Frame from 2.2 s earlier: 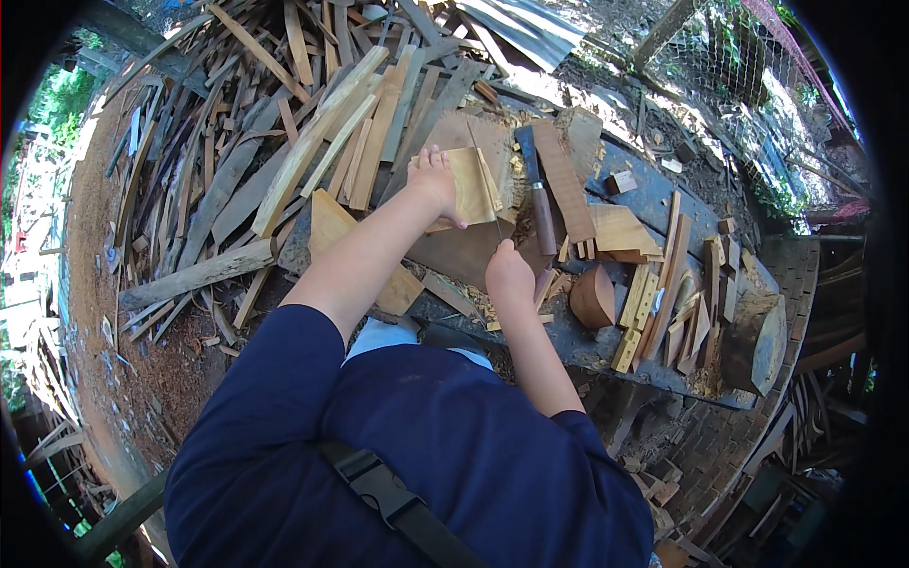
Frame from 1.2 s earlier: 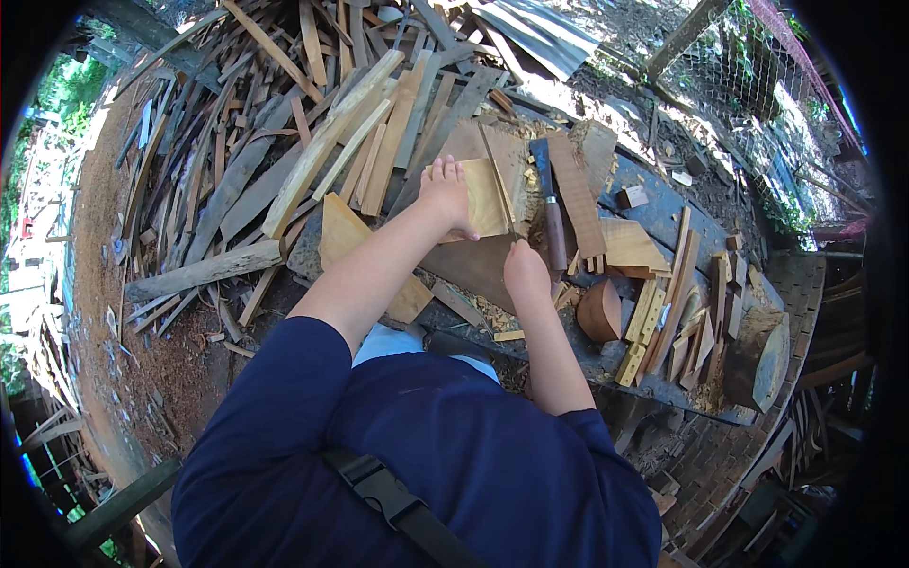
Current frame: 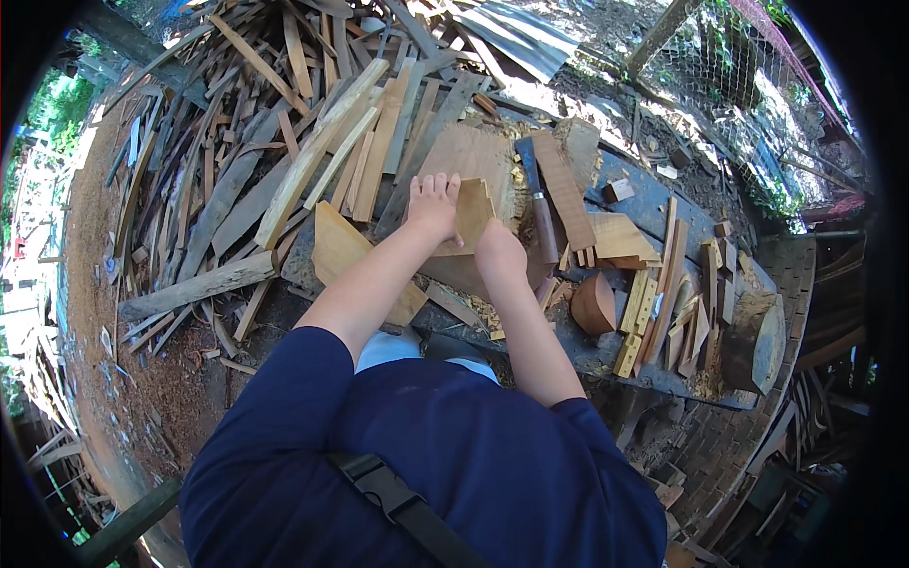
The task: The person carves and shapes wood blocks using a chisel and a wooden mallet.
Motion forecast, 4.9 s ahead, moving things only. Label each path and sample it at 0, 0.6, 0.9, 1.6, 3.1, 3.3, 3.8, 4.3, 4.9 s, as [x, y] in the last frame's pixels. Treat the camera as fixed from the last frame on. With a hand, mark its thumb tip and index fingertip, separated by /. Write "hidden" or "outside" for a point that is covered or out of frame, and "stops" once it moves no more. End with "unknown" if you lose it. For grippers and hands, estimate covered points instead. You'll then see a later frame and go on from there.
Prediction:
square pale yellow wood block: [467, 213] [475, 192] [474, 170] [469, 180] [476, 184] [480, 184] [442, 204] [450, 187] [452, 185]
saw blade with cloth-wrapped grip: [487, 196] [503, 172] [497, 159] [490, 163] [500, 181] [506, 177] [514, 192] [499, 175] [499, 175]
wooden-handled chisel: [540, 203] [540, 203] [540, 203] [540, 203] [540, 203] [540, 203] [540, 203] [538, 201] [513, 223]
left hand: [458, 241]/[453, 174] [468, 193]/[458, 170] [469, 172]/[456, 153] [455, 188]/[447, 171] [454, 179]/[452, 177] [457, 179]/[453, 173] [444, 194]/[436, 167] [432, 192]/[417, 161] [449, 232]/[459, 192]
right hand: [491, 235]/[492, 239] [510, 230]/[510, 239] [503, 220]/[504, 231] [501, 218]/[501, 220] [505, 242]/[507, 251] [506, 240]/[507, 251] [522, 234]/[528, 230] [541, 254]/[554, 232] [561, 262]/[547, 239]

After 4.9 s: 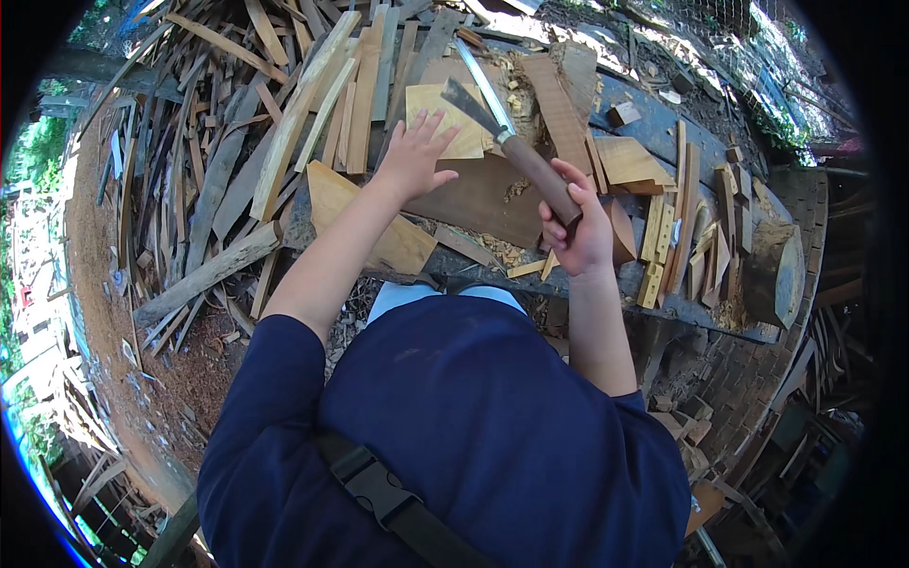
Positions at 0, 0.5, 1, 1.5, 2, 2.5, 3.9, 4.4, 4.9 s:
wooden-handled chisel: [517, 151] [541, 170] [454, 66] [432, 52] [431, 48] [430, 48] [432, 55] [425, 50] [426, 45]
left hand: [450, 170]/[454, 127] [482, 162]/[494, 116] [484, 86]/[475, 59] [445, 40]/[430, 32] [433, 26]/[416, 21] [427, 28]/[414, 30] [426, 39]/[409, 34] [417, 31]/[397, 25] [415, 25]/[395, 19]
right hand: [574, 189]/[556, 166] [586, 183]/[561, 176] [603, 120]/[583, 115] [609, 219]/[603, 217] [602, 223]/[604, 219] [594, 221]/[600, 218] [471, 176]/[459, 155] [467, 170]/[456, 152] [467, 168]/[454, 151]

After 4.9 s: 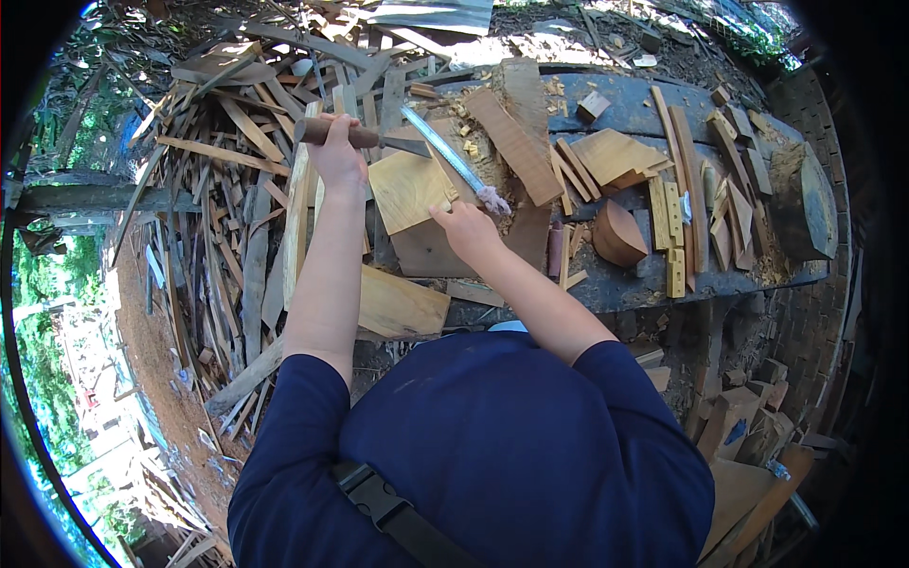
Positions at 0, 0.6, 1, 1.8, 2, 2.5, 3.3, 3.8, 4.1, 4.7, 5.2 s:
wooden-handled chisel: [359, 136] [358, 137] [355, 138] [367, 111] [374, 105] [402, 96] [395, 90] [387, 93] [381, 93] [385, 84] [391, 81]
long brown wooden plank mallet: [516, 148] [516, 148] [516, 148] [510, 142] [506, 138] [464, 4] outside [482, 58] [506, 78] [469, 65] [381, 72]
left hand: [347, 118]/[328, 119] [344, 117]/[326, 117] [341, 118]/[323, 120] [389, 99]/[376, 99] [395, 94]/[383, 95] [428, 89]/[416, 90] [417, 86]/[405, 85] [418, 83]/[402, 83] [415, 84]/[397, 85] [413, 78]/[394, 78] [416, 81]/[402, 75]
right hand: [451, 223]/[435, 211] [451, 223]/[435, 211] [452, 222]/[435, 211] [533, 187]/[551, 169] [534, 181]/[540, 169] [539, 113]/[550, 59] [510, 81]/[508, 14] [544, 163]/[555, 109] [557, 180]/[572, 129] [536, 167]/[545, 111] [477, 99]/[469, 45]

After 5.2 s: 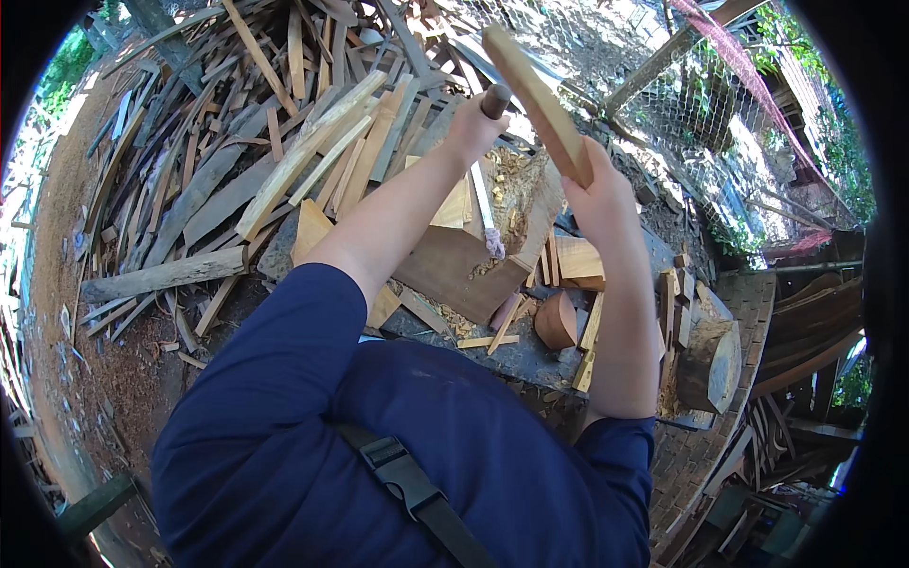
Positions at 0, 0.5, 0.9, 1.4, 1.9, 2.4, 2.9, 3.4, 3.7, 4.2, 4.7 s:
long brown wooden plank mallet: [540, 106] [577, 88] [574, 104] [572, 106] [570, 108] [569, 98] [595, 53] [549, 79] [546, 60] [527, 82] [553, 50]
left hand: [509, 121]/[499, 108] [511, 111]/[499, 99] [509, 112]/[500, 97] [509, 112]/[500, 98] [507, 111]/[498, 98] [508, 115]/[500, 101] [506, 113]/[500, 104] [501, 111]/[492, 101] [497, 111]/[489, 102] stops
right hand: [578, 170]/[594, 136] [589, 173]/[611, 140] [586, 188]/[609, 157] [584, 192]/[607, 161] [581, 192]/[606, 164] [588, 181]/[610, 152] [595, 128]/[613, 96] [588, 134]/[599, 99] [594, 118]/[601, 89] [575, 125]/[580, 81] [571, 115]/[589, 67]

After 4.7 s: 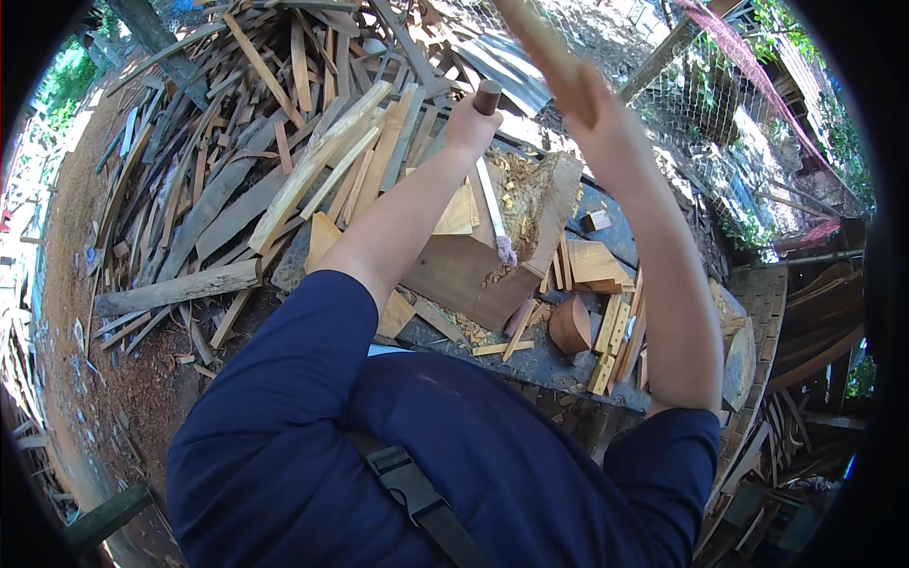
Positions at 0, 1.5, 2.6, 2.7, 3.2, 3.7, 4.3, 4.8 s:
long brown wooden plank mallet: [548, 54] [565, 30] [591, 83] [518, 122] [615, 60] [521, 117] [591, 164] [576, 65]
right hand: [571, 118]/[585, 69] [589, 96]/[605, 43] [581, 167]/[559, 146] [536, 166]/[522, 170] [605, 156]/[563, 111] [545, 163]/[499, 167] [572, 252]/[566, 207] [576, 132]/[576, 117]

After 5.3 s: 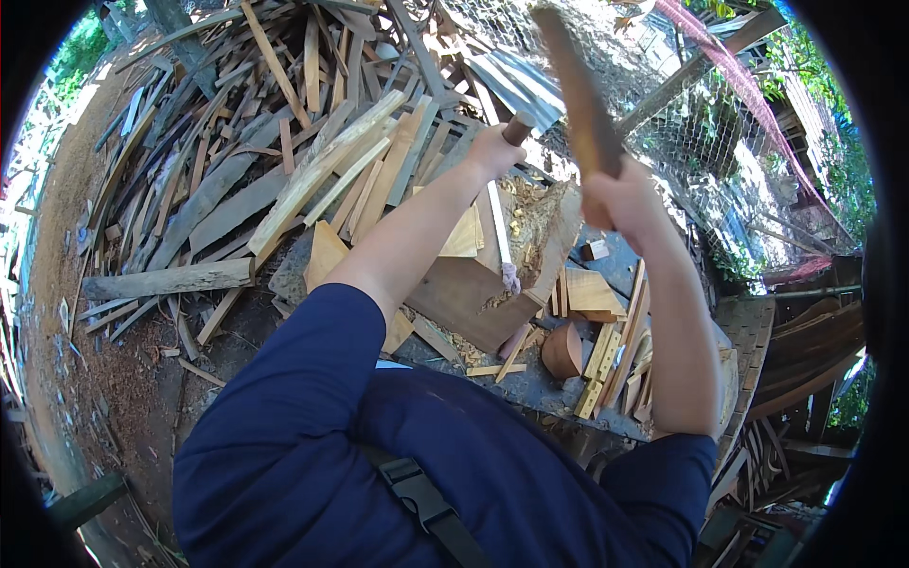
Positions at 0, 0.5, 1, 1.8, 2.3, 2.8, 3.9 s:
wooden-handled chisel: [514, 133] [507, 132] [504, 127] [502, 131] [493, 127] [500, 130] [399, 209]
long brown wooden plank mallet: [585, 114] [677, 78] [581, 92] [565, 95] [541, 125] [534, 113] [536, 226]
left hand: [524, 154]/[518, 145] [516, 153]/[509, 143] [513, 148]/[505, 142] [511, 152]/[504, 146] [503, 149]/[496, 144] [509, 153]/[501, 147] [431, 208]/[419, 191]
right hand: [590, 184]/[596, 171] [640, 153]/[648, 123] [624, 166]/[625, 132] [628, 157]/[616, 123] [592, 188]/[580, 148] [591, 176]/[583, 136] [515, 250]/[534, 243]

